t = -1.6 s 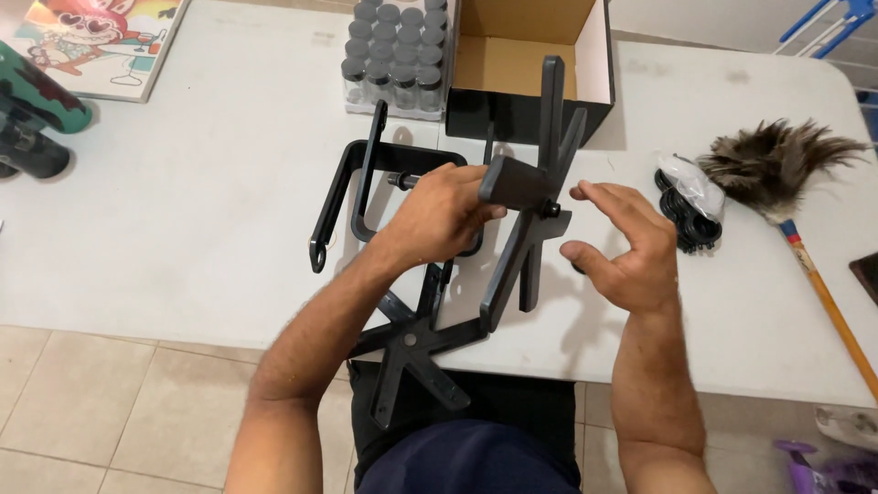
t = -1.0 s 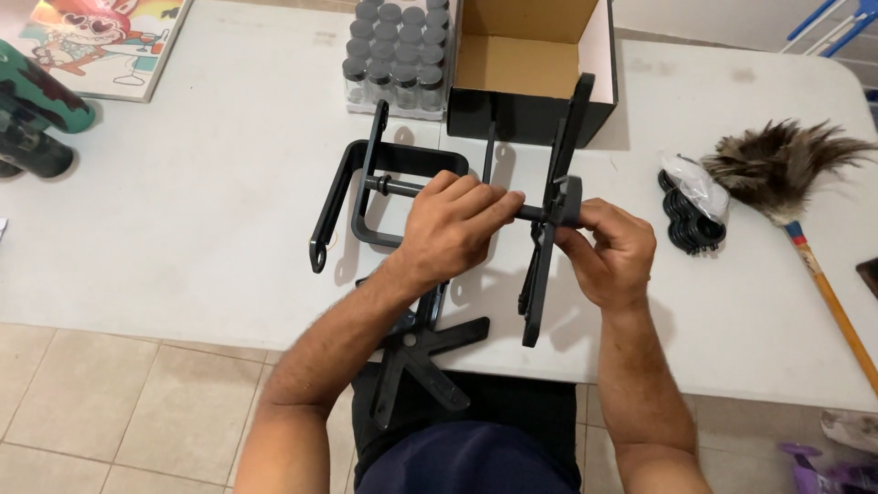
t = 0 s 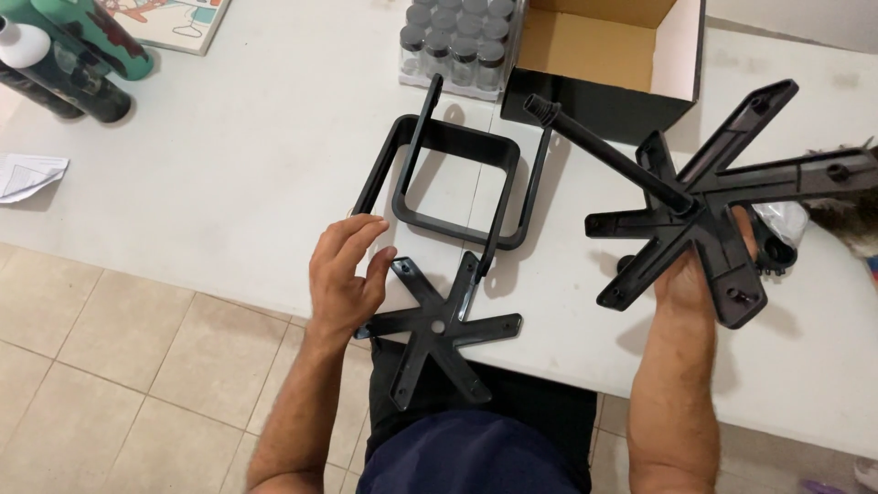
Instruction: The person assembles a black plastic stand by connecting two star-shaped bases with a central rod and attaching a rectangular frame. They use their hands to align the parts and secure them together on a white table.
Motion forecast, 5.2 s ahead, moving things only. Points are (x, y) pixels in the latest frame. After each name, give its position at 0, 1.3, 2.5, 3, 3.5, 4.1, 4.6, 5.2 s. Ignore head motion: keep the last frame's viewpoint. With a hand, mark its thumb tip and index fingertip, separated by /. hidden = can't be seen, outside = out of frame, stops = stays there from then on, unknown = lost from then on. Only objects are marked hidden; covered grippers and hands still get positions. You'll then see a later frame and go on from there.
black six-armed star base: (696, 211) (562, 149) (543, 178) (593, 271) (559, 271) (564, 266) stops
black six-armed star base: (438, 327) (438, 327) (438, 327) (438, 327) (438, 327) (440, 294) (401, 326) (582, 250)
black plastic rod: (610, 156) (463, 139) (428, 161) (579, 229) (584, 243) (598, 239) stops
left hand: (391, 243)/(388, 222) (533, 146)/(557, 120) (518, 179)/(522, 166) (585, 270)/(573, 273) (573, 291)/(568, 285) (420, 330)/(438, 274) (373, 356)/(398, 304) (546, 280)/(568, 237)
right hand: (684, 208)/(702, 206) (601, 155)/(615, 127) (559, 200)/(558, 176) (605, 298)/(601, 277) (638, 294)/(632, 265) (546, 321)/(549, 311) (507, 323)/(506, 297) (633, 339)/(609, 238)

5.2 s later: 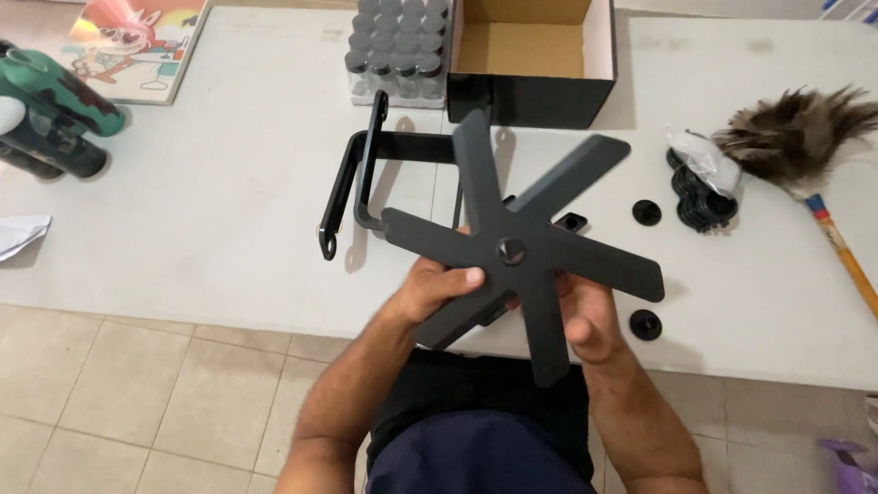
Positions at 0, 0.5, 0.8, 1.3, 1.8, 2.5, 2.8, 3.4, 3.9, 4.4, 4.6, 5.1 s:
black six-armed star base: (528, 274) (528, 274) (528, 274) (579, 241) (667, 159) (619, 154) (613, 161) (646, 129) (660, 119) (661, 112) (664, 111) (674, 118)
black six-armed star base: (510, 251) (522, 240) (492, 174) (466, 136) (459, 151) (421, 173) (418, 179) (420, 166) (422, 167) (423, 156) (419, 156) (434, 157)
black plastic rod: (544, 239) (544, 239) (544, 239) (596, 201) (563, 166) (516, 168) (514, 174) (531, 153) (535, 150) (534, 139) (534, 137) (544, 142)
left hand: (486, 285)/(503, 241) (474, 253)/(527, 233) (488, 183)/(522, 153) (483, 150)/(484, 126) (462, 161)/(454, 102) (439, 186)/(407, 141) (435, 185)/(400, 149) (451, 215)/(421, 150) (398, 170)/(429, 111) (392, 142)/(419, 90) (387, 138)/(442, 161) (409, 137)/(453, 136)
right hand: (570, 328)/(541, 237) (542, 279)/(543, 243) (588, 236)/(582, 217) (573, 218)/(560, 204) (582, 174)/(569, 137) (543, 170)/(514, 148) (529, 176)/(506, 158) (562, 160)/(527, 129) (575, 151)/(531, 120) (564, 136)/(543, 134) (560, 128)/(537, 126) (563, 134)/(546, 130)

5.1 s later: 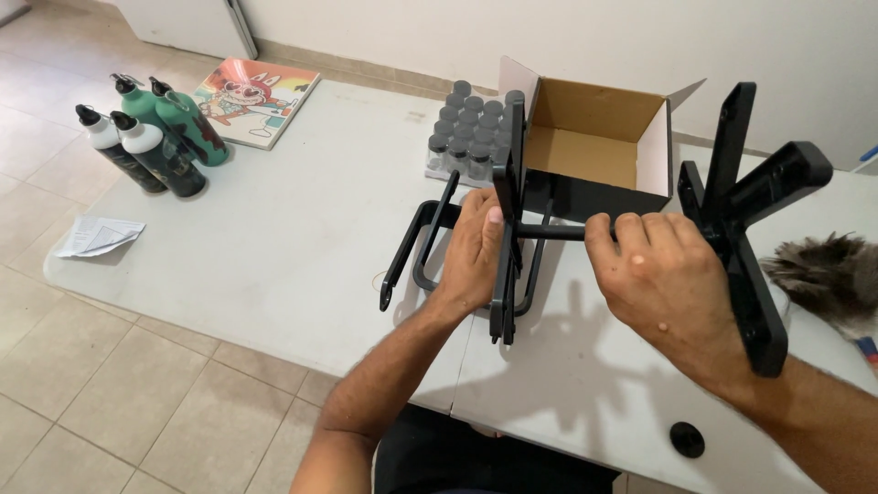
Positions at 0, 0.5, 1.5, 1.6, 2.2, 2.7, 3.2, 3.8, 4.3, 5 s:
black six-armed star base: (723, 233) (672, 218) (607, 213) (602, 214) (490, 141) (496, 132) (572, 136) (609, 167) (579, 160) (584, 219)
black six-armed star base: (508, 229) (503, 202) (444, 202) (439, 201) (355, 173) (354, 155) (393, 119) (420, 139) (402, 143) (428, 170)
black plastic rod: (606, 233) (583, 213) (523, 207) (522, 209) (420, 158) (425, 146) (481, 127) (512, 153) (489, 152) (505, 196)
left hand: (493, 210)/(524, 214) (487, 210)/(497, 172) (437, 197)/(444, 211) (425, 197)/(432, 215) (344, 171)/(359, 191) (343, 152)/(358, 174) (372, 117)/(365, 147) (399, 138)/(409, 171) (382, 139)/(387, 178) (419, 163)/(422, 177)
right hand: (623, 230)/(609, 224) (592, 212)/(579, 205) (496, 220)/(483, 211) (482, 248)/(464, 234) (551, 238)/(574, 225) (531, 259)/(551, 237) (520, 308)/(542, 280) (528, 300)/(550, 275) stops

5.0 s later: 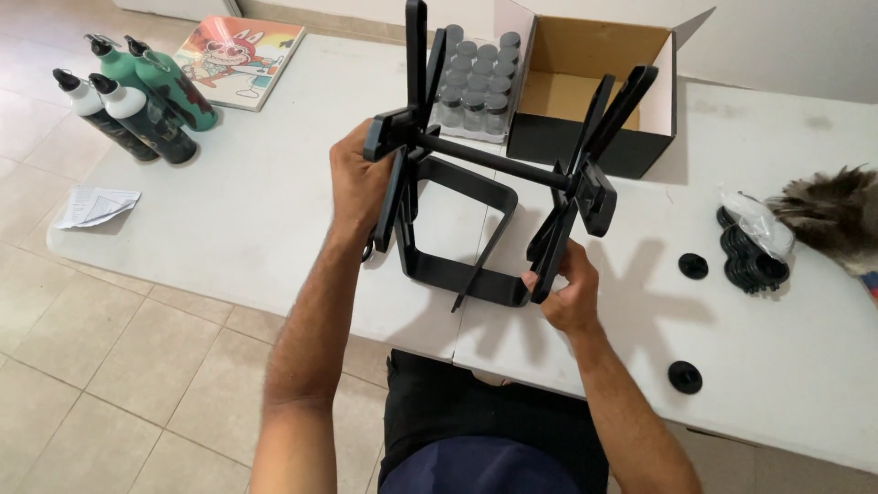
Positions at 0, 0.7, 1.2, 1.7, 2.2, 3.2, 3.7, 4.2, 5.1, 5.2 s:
black six-armed star base: (579, 184) (563, 196) (554, 196) (554, 195) (561, 196) (483, 201) (468, 210) (485, 224) (456, 129) (435, 114)
black six-armed star base: (412, 137) (410, 167) (398, 172) (402, 174) (415, 171) (341, 158) (349, 148) (398, 147) (361, 100) (343, 102)
black plastic rod: (495, 162) (487, 183) (477, 184) (478, 185) (486, 185) (406, 183) (401, 177) (434, 183) (403, 114) (385, 112)
black U-shaped frame: (464, 279) (465, 283) (457, 289) (459, 299) (477, 299) (409, 299) stops
black U-shaped frame: (471, 184) (471, 184) (471, 184) (471, 184) (471, 184) (522, 212) (606, 205) (596, 219) (600, 234) (598, 232)
left hand: (401, 130)/(406, 145) (409, 166)/(411, 162) (409, 173)/(406, 157) (398, 170)/(403, 157) (537, 203)/(550, 175) (466, 203)/(481, 188) (456, 211)/(464, 208) (481, 223)/(477, 219) (440, 121)/(433, 133) (417, 119)/(423, 122)
right hand: (524, 272)/(549, 242) (533, 243)/(582, 192) (532, 245)/(574, 191) (530, 236)/(568, 196) (529, 235)/(572, 187) (517, 270)/(516, 258) (593, 254)/(621, 256) (591, 266)/(605, 285) (629, 272)/(638, 281) (627, 272)/(636, 281)

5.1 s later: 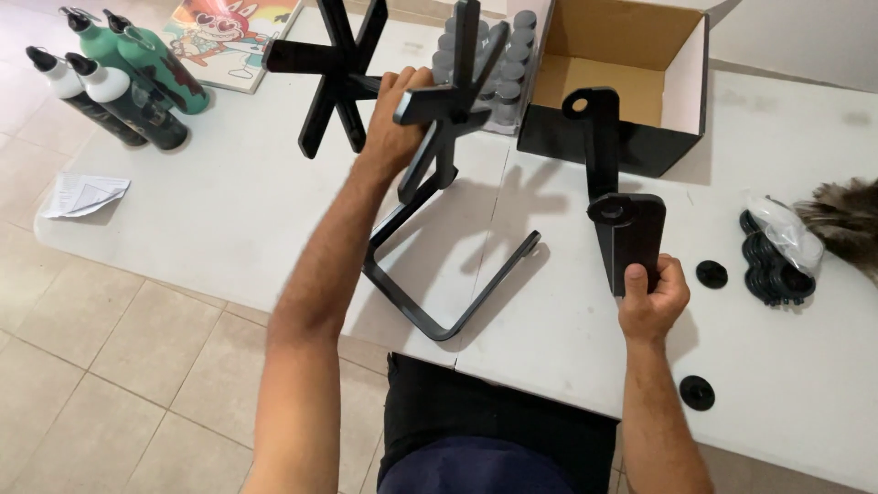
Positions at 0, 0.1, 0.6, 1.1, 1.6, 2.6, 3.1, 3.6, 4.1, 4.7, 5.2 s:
black six-armed star base: (453, 110) (431, 91) (407, 121) (397, 119) stops
black six-armed star base: (343, 75) (326, 77) (308, 95) (300, 90) stops
black plastic rod: (394, 92) (375, 88) (357, 109) (349, 107) stops
black U-shaped frame: (403, 302) (403, 302) (403, 302) (403, 302) (411, 277) (476, 218) (468, 218) (464, 217) (466, 216) (460, 228) (457, 226)
black U-shaped frame: (606, 226) (604, 224) (601, 228) (603, 206) (610, 224) (577, 240) (572, 238) (568, 237) (568, 235) (563, 244) (575, 247)
left hand: (437, 98)/(430, 111) (414, 95)/(420, 98) (398, 117)/(391, 124) (336, 119)/(353, 102) (521, 284)/(531, 255) (524, 263)/(526, 240) (521, 259)/(523, 238) (519, 260)/(519, 239) (517, 262)/(523, 232) (526, 275)/(532, 252) (523, 275)/(532, 255)
right hand: (635, 266)/(643, 275) (632, 266)/(641, 275) (634, 263)/(640, 275) (629, 267)/(632, 280) (637, 266)/(641, 276) (598, 240)/(596, 238) (563, 130)/(579, 124) (563, 129)/(590, 124) (560, 133)/(583, 110) (552, 143)/(566, 129) (547, 134)/(584, 147)

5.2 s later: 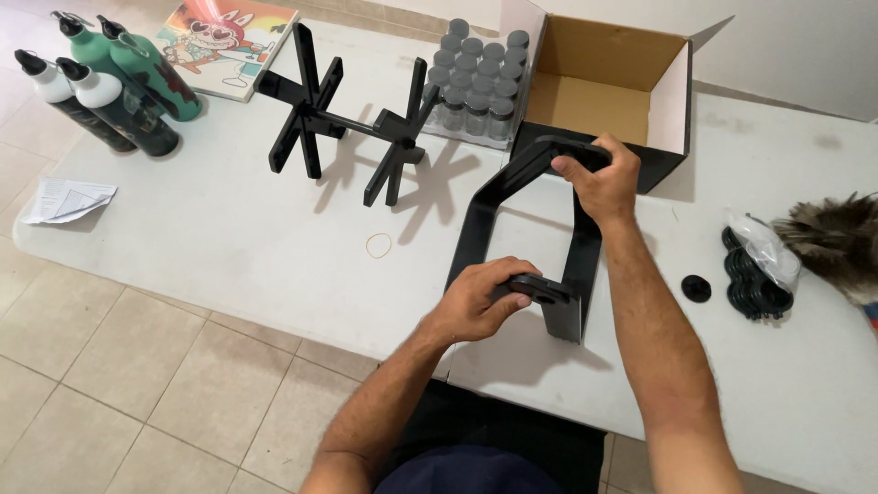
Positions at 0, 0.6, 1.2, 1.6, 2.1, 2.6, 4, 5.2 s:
black six-armed star base: (405, 139) (405, 139) (405, 139) (405, 139) (405, 139) (405, 139) (405, 139) outside
black six-armed star base: (306, 108) (306, 108) (306, 108) (306, 108) (306, 108) (306, 108) (306, 108) (388, 39)
black plastic rod: (354, 125) (354, 125) (354, 125) (354, 125) (354, 125) (354, 125) (354, 125) outside
black U-shaped frame: (468, 247) (473, 245) (475, 241) (477, 239) (479, 233) (481, 232) (471, 231) (465, 222)
left hand: (531, 296)/(541, 276) (531, 288)/(539, 266) (525, 284)/(532, 265) (529, 278)/(531, 260) (524, 271)/(526, 258) (529, 273)/(530, 246) (510, 275)/(513, 262) (497, 265)/(503, 254)
right hand: (551, 154)/(586, 167) (561, 148)/(587, 162) (564, 148)/(590, 165) (570, 149)/(599, 168) (574, 144)/(602, 166) (572, 145)/(607, 164) (504, 112)/(510, 116) (490, 25)/(488, 18)

